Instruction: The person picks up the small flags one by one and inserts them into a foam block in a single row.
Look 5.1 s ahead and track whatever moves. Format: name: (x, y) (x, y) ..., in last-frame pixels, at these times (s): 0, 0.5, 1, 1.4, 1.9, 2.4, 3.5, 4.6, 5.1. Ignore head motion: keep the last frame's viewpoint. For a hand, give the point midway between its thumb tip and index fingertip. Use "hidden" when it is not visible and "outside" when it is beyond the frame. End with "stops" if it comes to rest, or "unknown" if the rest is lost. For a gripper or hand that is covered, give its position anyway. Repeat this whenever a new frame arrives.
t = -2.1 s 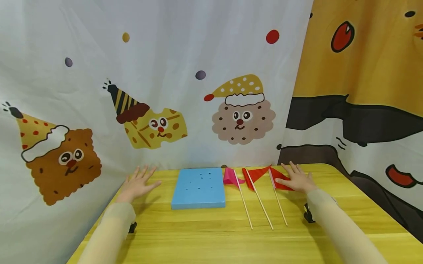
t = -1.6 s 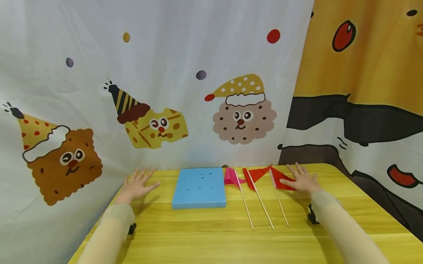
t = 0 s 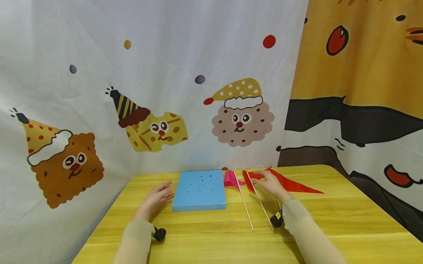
pink pennant flag on a stick: (239, 189) (239, 189) (239, 189) (239, 189) (240, 189) (241, 189) (245, 172) (231, 154) (217, 146)
left hand: (171, 186) (176, 193) stops
right hand: (254, 177) (248, 182) (245, 191) (243, 196) (243, 198) (244, 198) (245, 179) (231, 164) (216, 156)

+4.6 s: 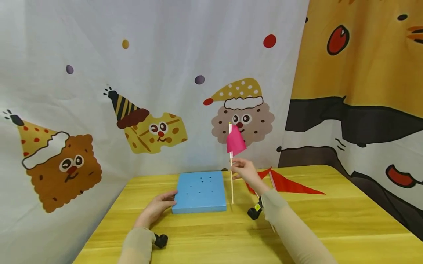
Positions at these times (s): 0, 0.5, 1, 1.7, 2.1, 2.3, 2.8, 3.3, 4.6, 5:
pink pennant flag on a stick: (231, 155) (217, 147) (208, 145) (196, 150) (194, 151) (194, 151) (192, 154) stops
right hand: (232, 165) (216, 157) (205, 156) (192, 161) (190, 162) (190, 163) (189, 168) (191, 169) (262, 188) (261, 193)

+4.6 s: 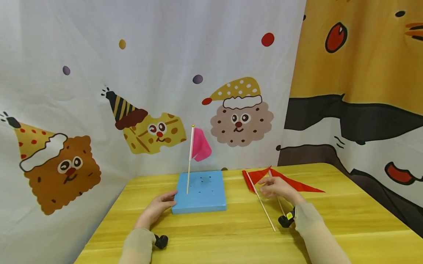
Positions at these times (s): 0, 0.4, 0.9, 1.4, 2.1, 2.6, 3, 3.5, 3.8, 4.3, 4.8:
red pennant flag on a stick: (255, 191) (255, 191) (255, 191) (258, 191) (257, 188) (258, 179) (257, 173) (251, 165) (244, 161) (229, 148) (219, 148)
right hand: (261, 187) (261, 192) (257, 197) (258, 198) (260, 195) (261, 187) (259, 181) (254, 174) (246, 171) (228, 161) (214, 159)

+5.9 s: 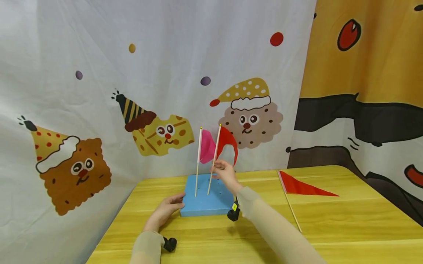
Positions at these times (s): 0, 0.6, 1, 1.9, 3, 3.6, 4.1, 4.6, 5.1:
right hand: (212, 167) (211, 169) (213, 170) (282, 174) (288, 201) (293, 202) (291, 200) (285, 196) (283, 195)

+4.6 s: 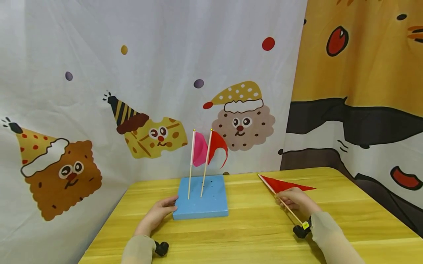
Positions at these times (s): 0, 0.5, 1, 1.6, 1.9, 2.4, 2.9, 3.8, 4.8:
red pennant flag on a stick: (274, 193) (274, 193) (274, 184) (263, 172) (256, 172) (242, 161) (229, 152) (219, 151) (219, 154)
right hand: (278, 197) (275, 197) (275, 186) (266, 177) (258, 178) (242, 171) (227, 164) (217, 164) (217, 167)

